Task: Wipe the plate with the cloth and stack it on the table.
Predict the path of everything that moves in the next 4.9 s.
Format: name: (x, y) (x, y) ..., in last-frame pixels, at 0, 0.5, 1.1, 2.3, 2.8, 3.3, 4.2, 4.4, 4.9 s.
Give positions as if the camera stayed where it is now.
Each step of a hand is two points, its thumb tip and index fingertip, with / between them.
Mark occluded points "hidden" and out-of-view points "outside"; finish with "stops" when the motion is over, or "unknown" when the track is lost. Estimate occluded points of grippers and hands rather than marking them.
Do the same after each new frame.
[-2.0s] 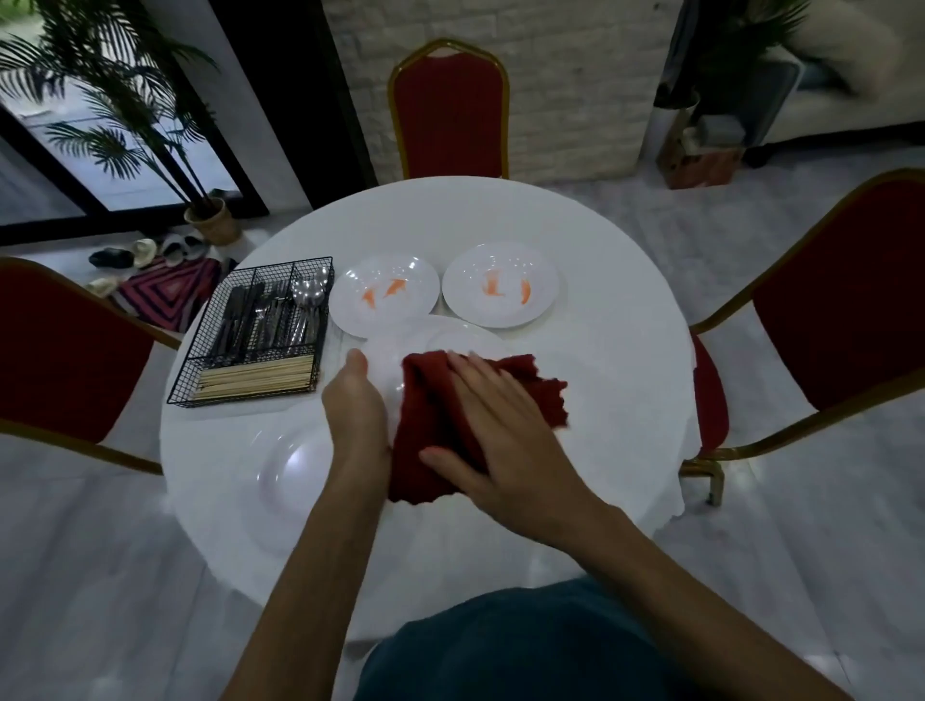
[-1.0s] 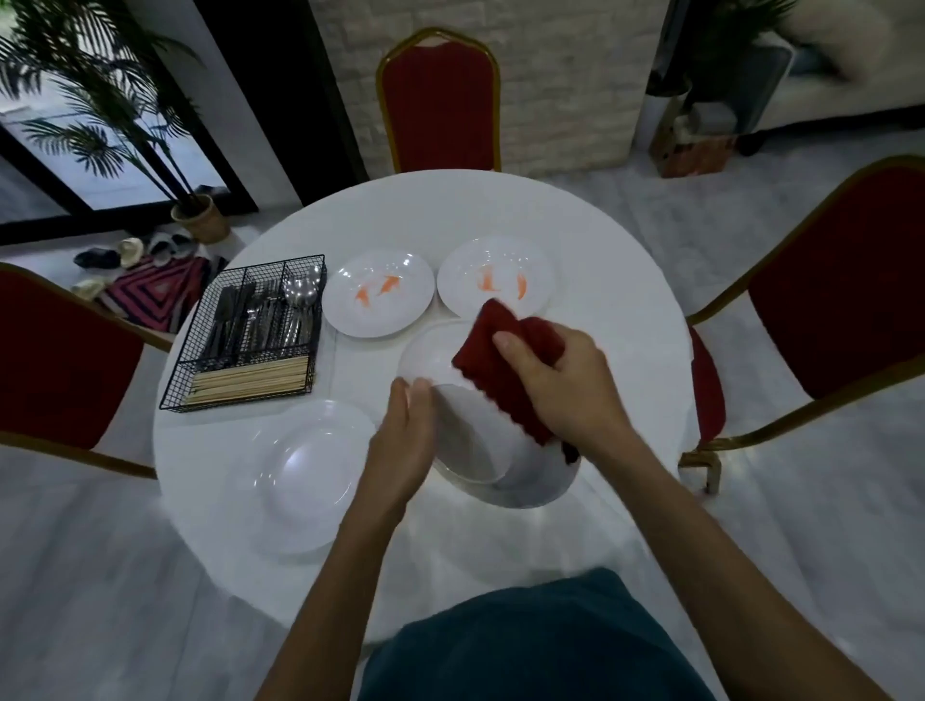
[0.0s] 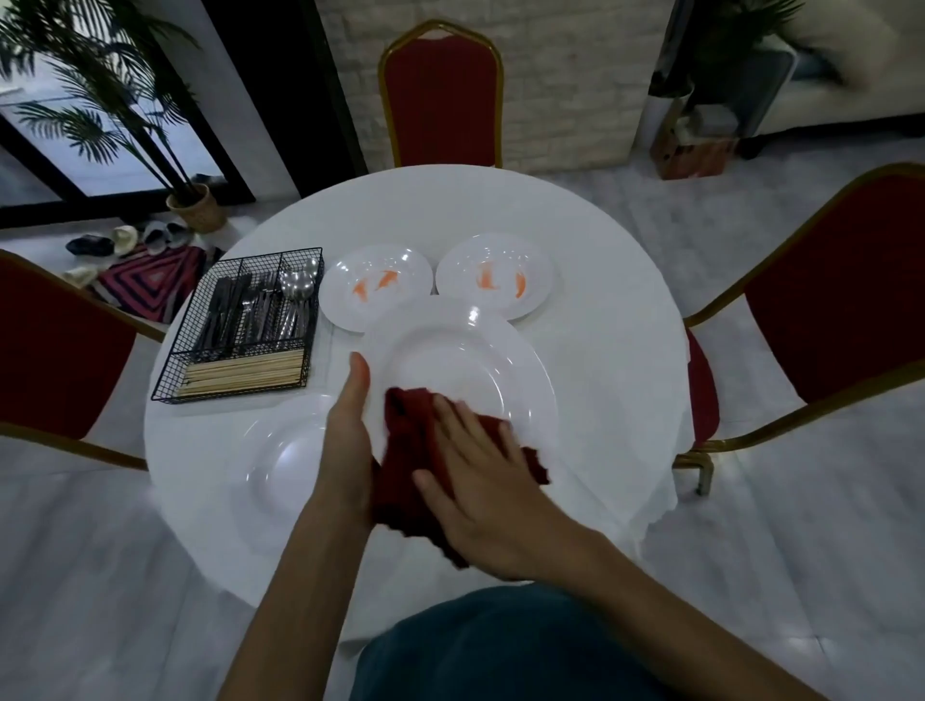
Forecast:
red cloth: (426, 465) (528, 354) (474, 455) (371, 446) (429, 399) (466, 429) (270, 452) (325, 418) (239, 415)
white plate: (460, 397) (469, 407) (413, 425) (329, 478) (308, 488) stops
white plate with orange smears: (376, 288) (376, 288) (376, 288) (376, 288) (376, 288) (375, 294) (335, 445) (312, 457) (284, 456)
left hand: (364, 352)/(440, 363) (376, 361)/(430, 351) (324, 407)/(343, 403) (238, 450)/(229, 477) (345, 338)/(355, 355) (361, 330)/(364, 331) (245, 380)/(266, 354) (214, 390)/(231, 357) (164, 400)/(178, 371)
right hand: (419, 467)/(425, 399) (509, 358)/(536, 340) (469, 439)/(458, 454) (367, 427)/(379, 452) (428, 391)/(427, 402) (474, 414)/(471, 418) (233, 477)/(254, 429) (312, 446)/(340, 400) (220, 442)/(256, 387)

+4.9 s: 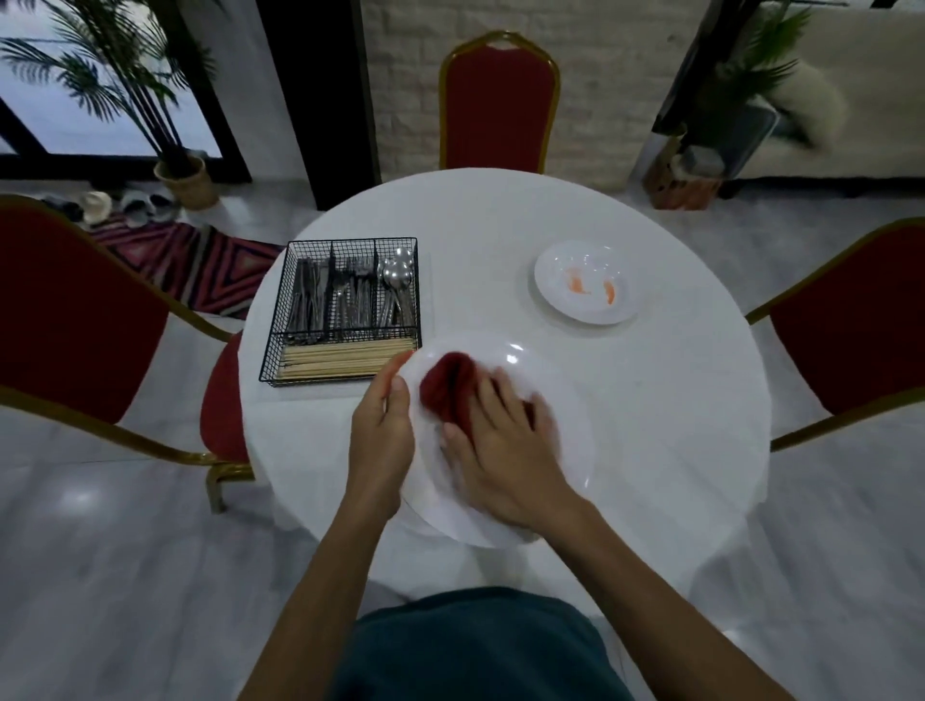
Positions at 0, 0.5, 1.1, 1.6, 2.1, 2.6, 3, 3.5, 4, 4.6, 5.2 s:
red cloth: (460, 395) (459, 402) (460, 419) (471, 467) (474, 477) (445, 490) (443, 467) (473, 433) (472, 452) (462, 478) (491, 524)
white plate with orange smears: (494, 438) (508, 429) (508, 427) (515, 440) (525, 446) (511, 433) (488, 408) (520, 439) (529, 445) (512, 422) (536, 448)
left hand: (394, 376)/(412, 347) (406, 363)/(424, 335) (401, 363)/(413, 329) (416, 373)/(427, 341) (436, 374)/(452, 344) (417, 367)/(437, 340) (394, 339)/(416, 313) (432, 352)/(457, 328) (441, 357)/(462, 333) (428, 352)/(450, 325) (462, 373)/(482, 345)
right hand: (453, 421)/(466, 368) (455, 431)/(449, 376) (460, 439)/(452, 387) (476, 431)/(450, 387) (481, 433)/(471, 419) (447, 440)/(428, 418) (458, 480)/(434, 442) (474, 421)/(459, 387) (465, 440)/(448, 401) (455, 451)/(444, 411) (467, 469)/(470, 441)

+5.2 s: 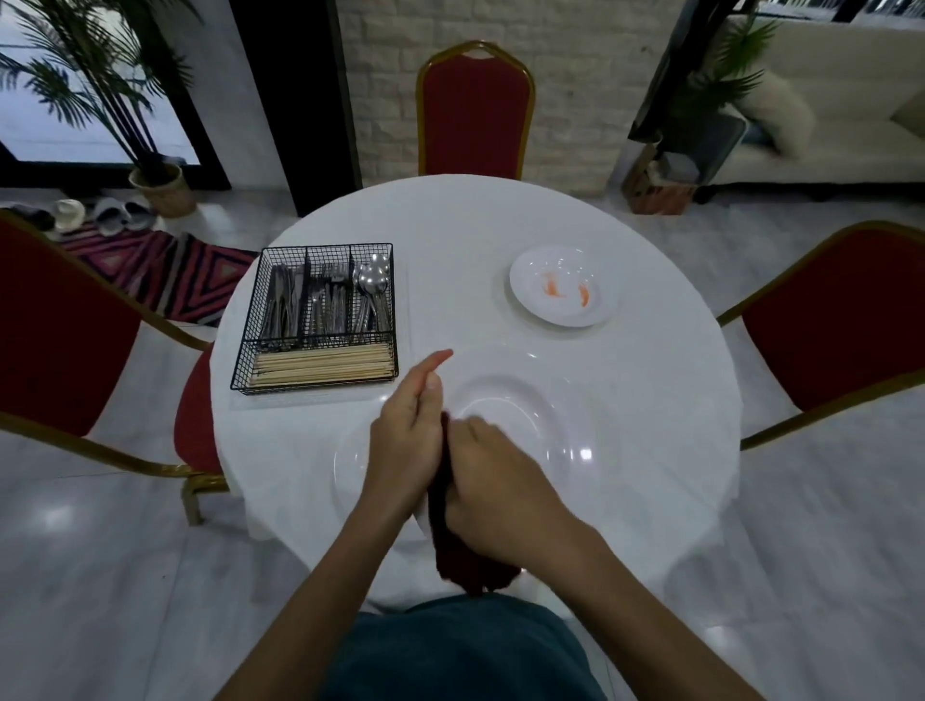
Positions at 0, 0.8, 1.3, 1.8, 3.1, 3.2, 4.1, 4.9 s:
red cloth: (455, 528) (496, 404) (455, 394) (490, 491) (520, 388) (538, 415) (512, 464) (441, 455)
white plate with orange smears: (506, 451) (504, 453) (527, 478) (460, 442) (483, 460) (464, 427) (444, 430) (462, 486)
left hand: (427, 377)/(448, 349) (400, 367)/(425, 345) (404, 364)/(443, 368) (357, 354)/(387, 358) (392, 354)/(428, 355) (368, 336)/(408, 337) (393, 386)/(394, 380) (426, 376)/(454, 377)
right hand: (431, 473)/(435, 445) (505, 412)/(497, 390) (451, 432)/(455, 367) (452, 525)/(455, 496) (512, 380)/(533, 354) (530, 393)/(543, 404) (508, 475)/(510, 424) (439, 408)/(429, 354)

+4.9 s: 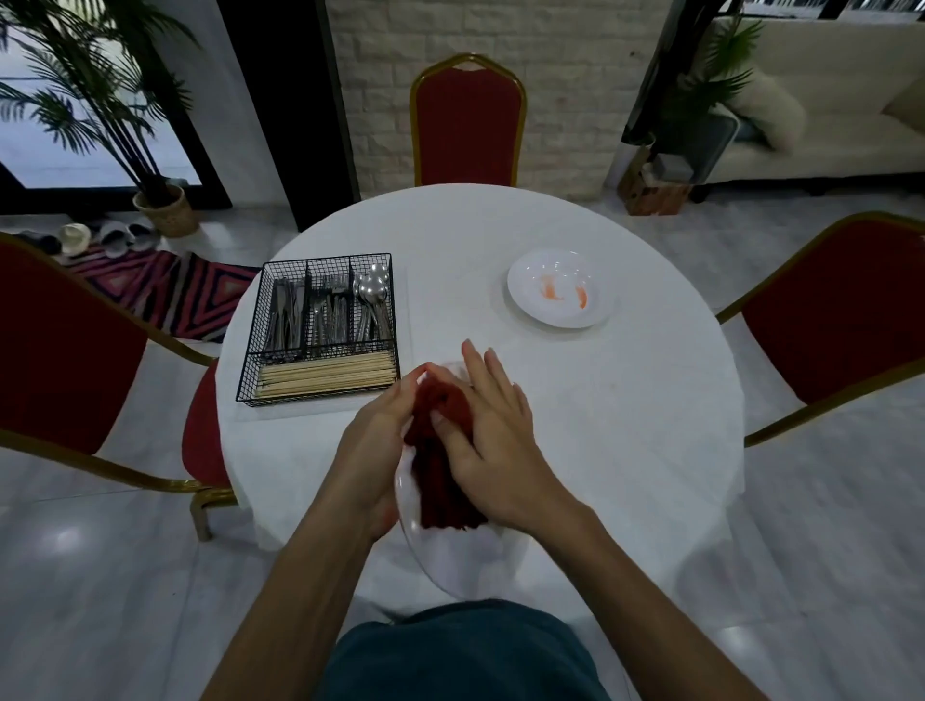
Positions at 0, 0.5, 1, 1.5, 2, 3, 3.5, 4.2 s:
red cloth: (441, 455) (524, 449) (478, 423) (555, 442) (406, 508) (488, 502) (484, 475) (525, 466)
white plate with orange smears: (462, 484) (448, 458) (491, 496) (474, 480) (475, 474) (419, 489) (410, 476) (410, 476)
left hand: (424, 378)/(452, 379) (363, 382)/(380, 373) (421, 415)/(440, 398) (367, 419)/(391, 411) (401, 389)/(447, 413) (336, 466)/(347, 490) (355, 446)/(339, 429) (450, 407)/(447, 392)
right hand: (438, 408)/(426, 357) (527, 427)/(518, 386) (479, 399)/(468, 369) (550, 398)/(531, 420) (391, 507)/(403, 427) (490, 483)/(500, 469) (490, 478)/(492, 460) (520, 451)/(527, 442)

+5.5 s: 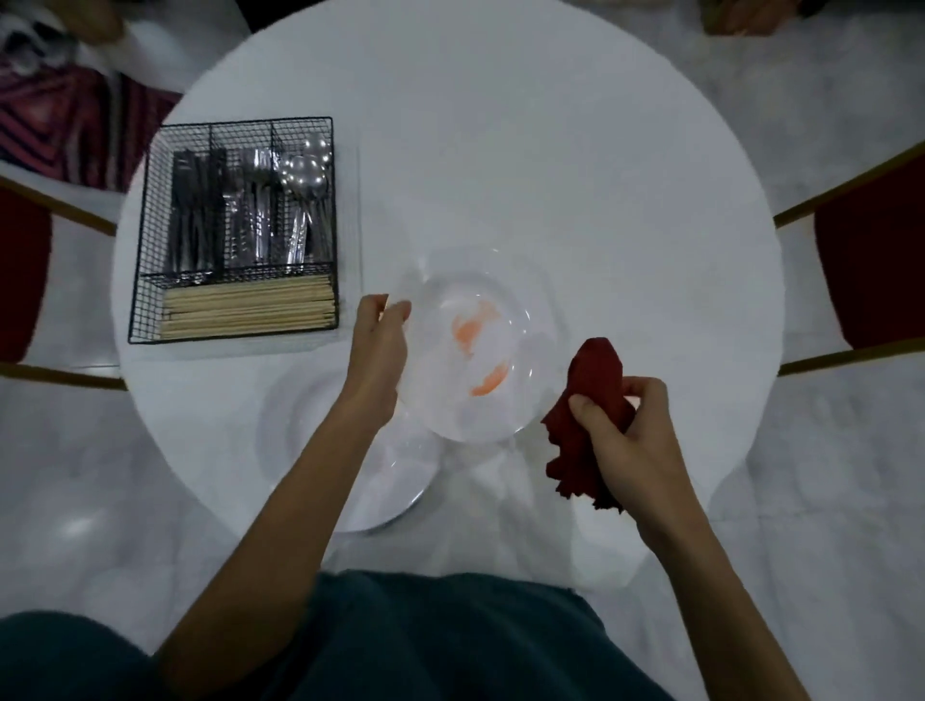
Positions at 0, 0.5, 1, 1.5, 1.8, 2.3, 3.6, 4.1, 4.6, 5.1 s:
red cloth: (590, 423) (422, 405) (322, 493) (286, 532) (297, 420) (319, 432) (337, 453) (314, 547) (352, 574) (392, 482)
white plate with orange smears: (480, 344) (449, 486) (337, 491) (231, 520) (298, 548) (352, 546) (357, 540) (336, 530) (360, 533) (365, 659)
left hand: (408, 302)/(410, 306) (330, 370)/(386, 376) (200, 390)/(277, 396) (72, 408)/(152, 410) (134, 416)/(225, 406) (186, 411)/(282, 440) (211, 387)/(265, 354) (178, 380)/(242, 365) (206, 384)/(266, 347) (355, 447)/(397, 472)
right hand: (582, 393)/(610, 386) (431, 448)/(429, 403) (334, 550)/(317, 496) (308, 588)/(310, 544) (329, 478)/(318, 397) (325, 498)/(332, 406) (301, 509)/(295, 447) (350, 606)/(314, 539) (375, 573)/(349, 513) (352, 500)/(402, 415)

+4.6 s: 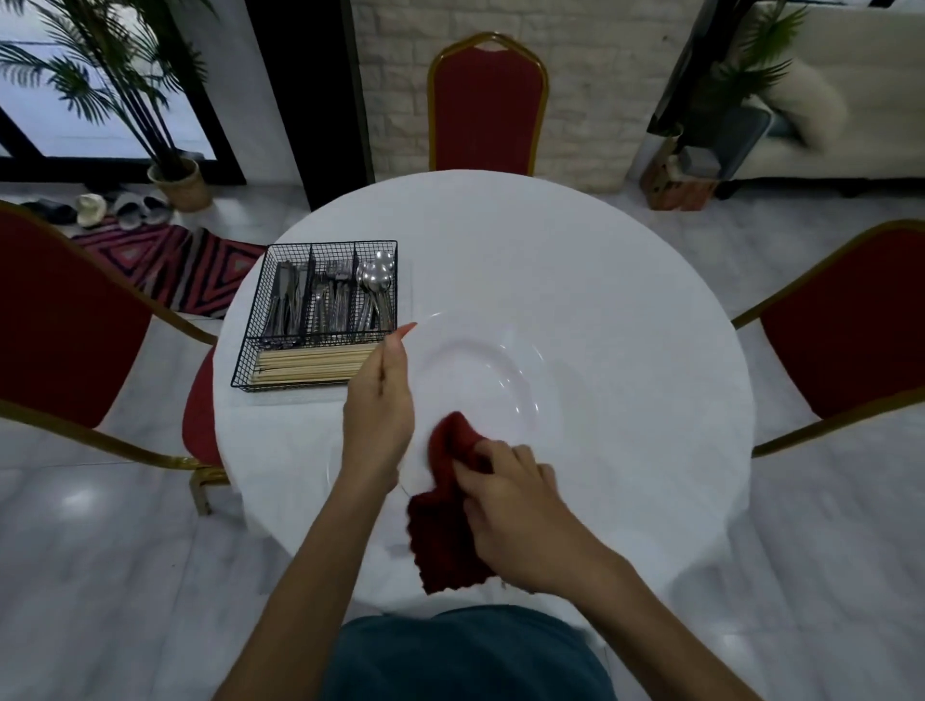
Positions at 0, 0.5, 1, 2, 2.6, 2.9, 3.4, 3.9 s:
red cloth: (449, 506) (483, 428) (473, 403) (511, 418) (567, 420) (538, 420) (570, 423) (562, 402)
white plate with orange smears: (484, 416) (485, 514) (460, 503) (486, 495) (491, 461) (502, 500) (502, 439) (488, 454)
left hand: (388, 334)/(419, 321) (478, 370)/(495, 404) (465, 360)/(478, 396) (509, 374)/(506, 394) (416, 362)/(430, 358) (509, 383)/(510, 398) (410, 360)/(426, 376) (413, 335)/(427, 347)
right hand: (470, 499)/(446, 462) (457, 436)/(489, 384) (440, 416)/(481, 381) (481, 432)/(515, 398) (541, 411)/(563, 392) (509, 429)/(537, 400) (549, 404)/(572, 388) (537, 397)/(568, 374)

